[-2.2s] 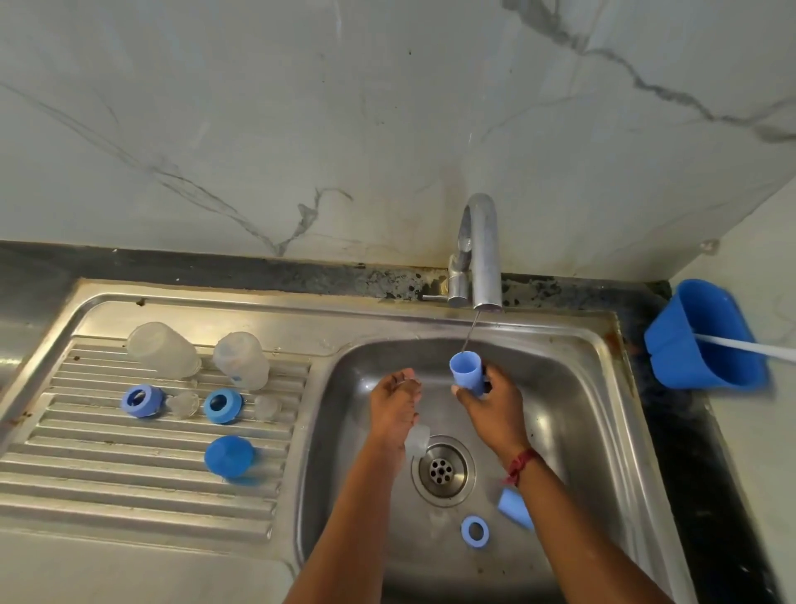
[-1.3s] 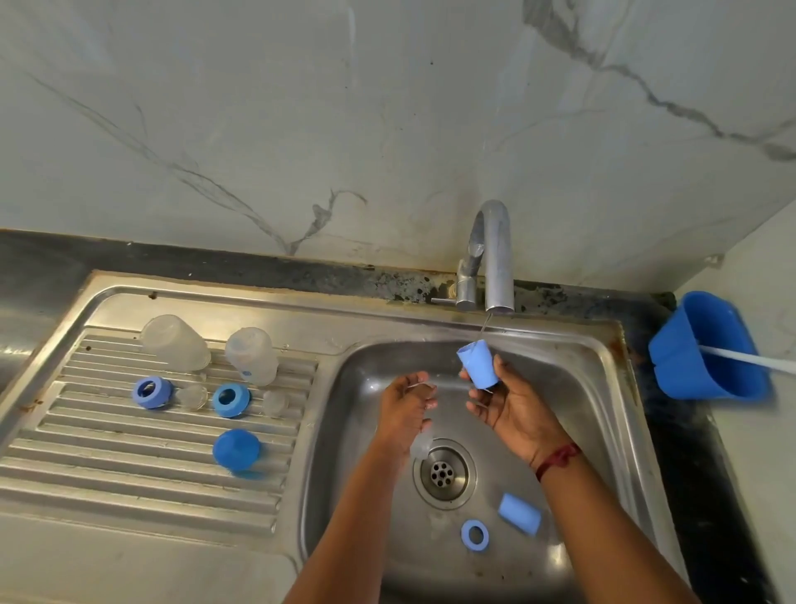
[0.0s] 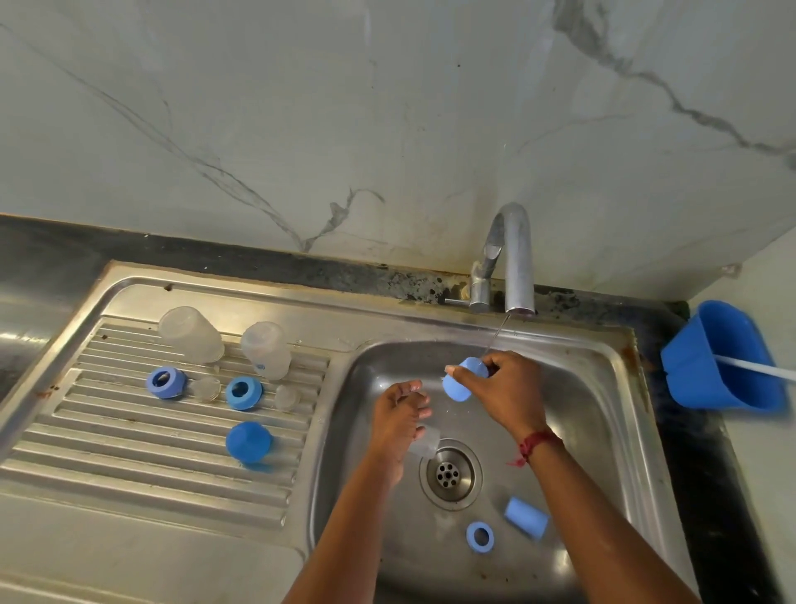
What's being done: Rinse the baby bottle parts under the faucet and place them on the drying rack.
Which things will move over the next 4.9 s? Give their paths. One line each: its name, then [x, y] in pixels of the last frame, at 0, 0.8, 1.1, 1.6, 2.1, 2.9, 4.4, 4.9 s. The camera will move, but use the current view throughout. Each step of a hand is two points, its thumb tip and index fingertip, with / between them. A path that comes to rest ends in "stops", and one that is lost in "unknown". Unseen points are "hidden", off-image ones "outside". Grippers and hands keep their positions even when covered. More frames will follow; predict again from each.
light blue bottle cap: [465, 379] [474, 378] [486, 365] [479, 370] [484, 389] [486, 374] [183, 452] [160, 430]
left hand: [423, 393]/[424, 387] [443, 389]/[443, 378] [436, 390]/[435, 379] [430, 391]/[430, 381] [421, 417]/[422, 403] [420, 409]/[423, 396] [57, 421]/[56, 413] [46, 391]/[48, 387]
right hand: [452, 368]/[474, 379] [467, 402]/[477, 364] [463, 384]/[490, 360] [465, 387]/[489, 362] [480, 409]/[487, 382] [475, 392]/[491, 365] [160, 484]/[161, 442] [141, 447]/[141, 431]

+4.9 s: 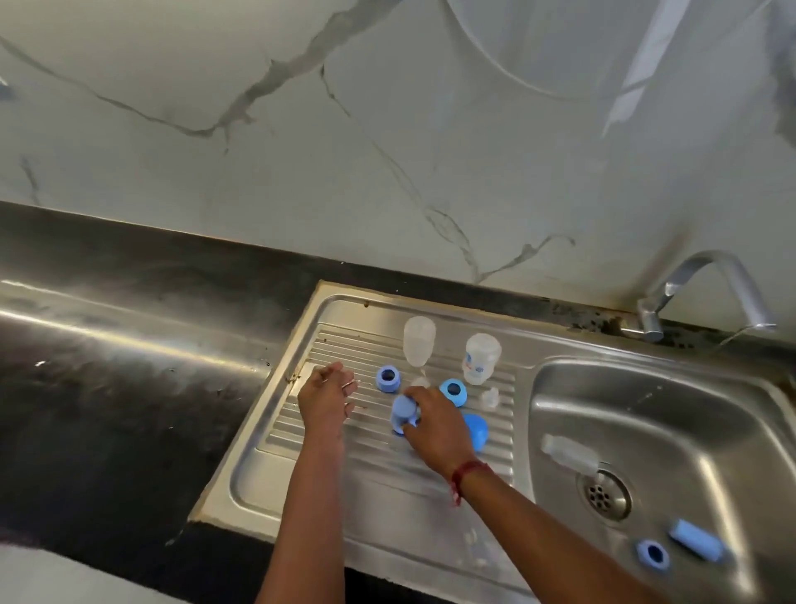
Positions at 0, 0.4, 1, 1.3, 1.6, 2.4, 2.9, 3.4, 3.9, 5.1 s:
clear baby bottle: [571, 453] [571, 453] [571, 453] [571, 453] [571, 453] [560, 457] [642, 407] [637, 397] [640, 395] [676, 411]
left hand: [342, 370]/[346, 367] [346, 366]/[348, 359] [578, 418]/[583, 407] [624, 457]/[630, 452] [605, 451]/[615, 457] [566, 428]/[549, 425] [613, 403]/[606, 402] [631, 393]/[612, 382] [630, 396]/[615, 385] [654, 389]/[664, 383]
right hand: [408, 422]/[402, 411] [421, 426]/[414, 386] [586, 461]/[585, 440] [652, 493]/[641, 478] [658, 499]/[646, 495] [573, 466]/[572, 441] [635, 417]/[656, 398] [633, 405]/[654, 379] [635, 403]/[659, 377] [697, 397]/[683, 401]

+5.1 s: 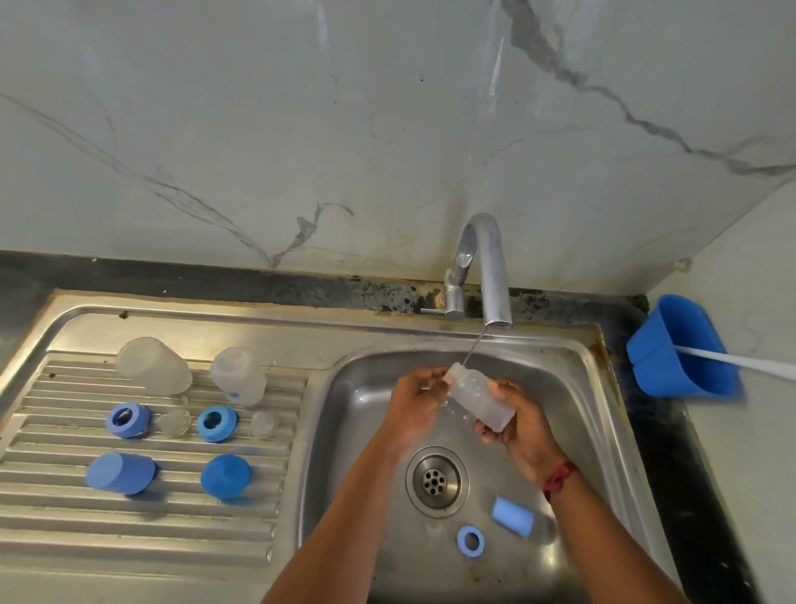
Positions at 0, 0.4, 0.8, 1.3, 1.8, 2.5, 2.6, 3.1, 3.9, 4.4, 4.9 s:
clear baby bottle: [480, 397] [477, 382] [480, 391] [481, 387] [471, 380] [444, 375] [447, 372] [461, 379] [477, 384] [464, 369] [457, 377]
left hand: [448, 382]/[458, 374] [446, 367]/[453, 376] [452, 376]/[455, 388] [454, 390]/[460, 389] [435, 361]/[446, 390] [472, 410]/[454, 383] [478, 400]/[462, 377] [447, 374]/[441, 353] [419, 382]/[420, 378] [419, 369]/[415, 363] [419, 372]/[416, 366]
right hand: [485, 388]/[480, 390] [478, 401]/[487, 373] [491, 370]/[487, 373] [503, 356]/[484, 384] [468, 399]/[480, 357] [430, 385]/[446, 346] [443, 378]/[451, 351] [452, 405]/[463, 364] [457, 412]/[473, 369] [442, 392]/[473, 356] [438, 393]/[469, 358]

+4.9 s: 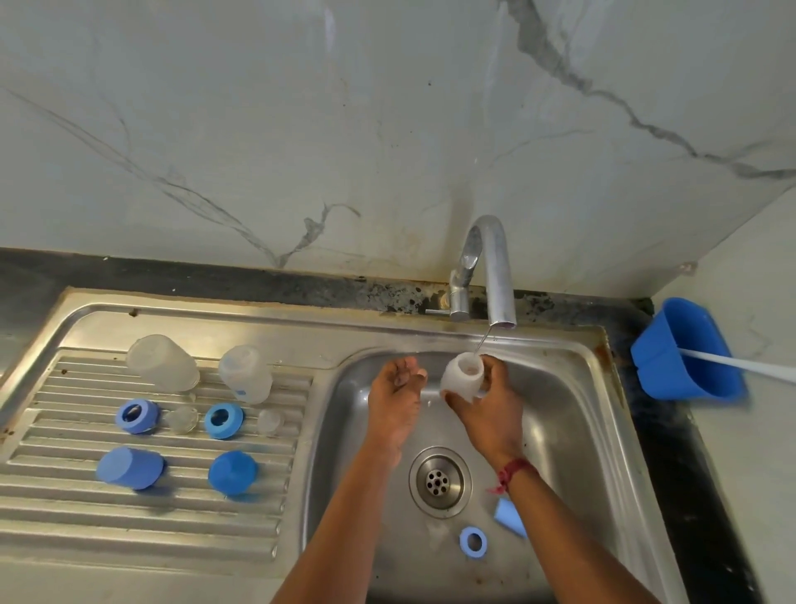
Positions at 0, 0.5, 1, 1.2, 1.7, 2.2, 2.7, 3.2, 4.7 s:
clear baby bottle: [461, 377] [460, 373] [472, 385] [485, 384] [482, 388] [454, 373] [468, 364] [481, 388] [379, 456]
left hand: [424, 372]/[420, 367] [425, 365]/[422, 359] [423, 374]/[422, 368] [437, 380]/[437, 368] [459, 398]/[452, 373] [434, 385]/[464, 413] [405, 366]/[411, 368] [420, 338]/[423, 331] [320, 484]/[321, 473]
right hand: [442, 393]/[473, 359] [437, 393]/[466, 359] [462, 412]/[476, 366] [474, 395]/[498, 376] [499, 345]/[493, 374] [447, 391]/[468, 349] [443, 382]/[472, 343] [462, 401]/[493, 364] [384, 479]/[399, 447]

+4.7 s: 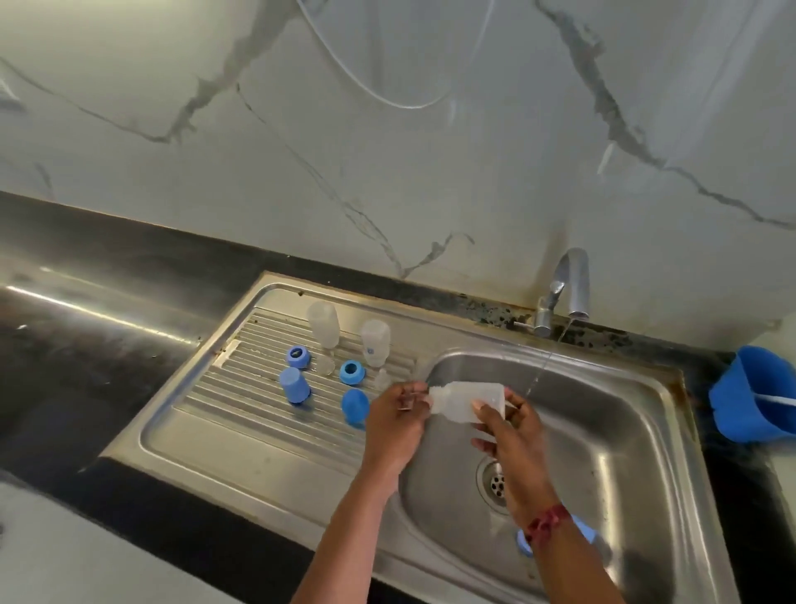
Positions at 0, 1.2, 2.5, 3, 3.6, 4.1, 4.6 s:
clear baby bottle: [468, 402] [269, 309] stops
clear bottle nipple: [495, 520] [495, 520] [495, 520] [495, 520] [511, 464] [525, 417] [530, 385]
left hand: [427, 403]/[433, 389] [214, 314]/[211, 310] [364, 338]/[364, 323] [475, 425]/[478, 412] [466, 442]/[466, 436] [482, 420]/[483, 408] [504, 382]/[506, 372]
right hand: [474, 406]/[487, 390] [255, 313]/[258, 284] [396, 365]/[392, 347] [522, 474]/[511, 462] [498, 504]/[496, 497] [512, 429]/[514, 425] [521, 388]/[531, 369]

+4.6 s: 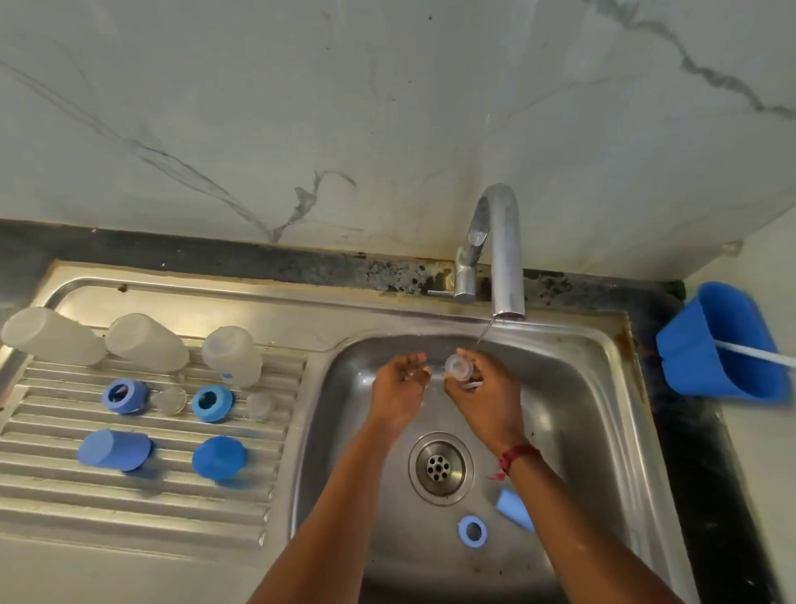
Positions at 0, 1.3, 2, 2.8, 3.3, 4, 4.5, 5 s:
clear bottle nipple: [459, 367] [458, 364] [467, 360] [464, 357] [473, 390] [419, 475] [111, 463] outside
left hand: [426, 372]/[427, 358] [449, 353]/[452, 360] [467, 373]/[468, 365] [441, 371]/[433, 354] [421, 402]/[418, 381] [378, 487]/[375, 467] [66, 445]/[54, 431] outside
right hand: [448, 379]/[458, 351] [457, 367]/[451, 349] [484, 328]/[472, 369] [456, 355]/[463, 338] [472, 391]/[478, 380] [424, 464]/[428, 458] [168, 441]/[168, 422] [34, 407]/[31, 395]

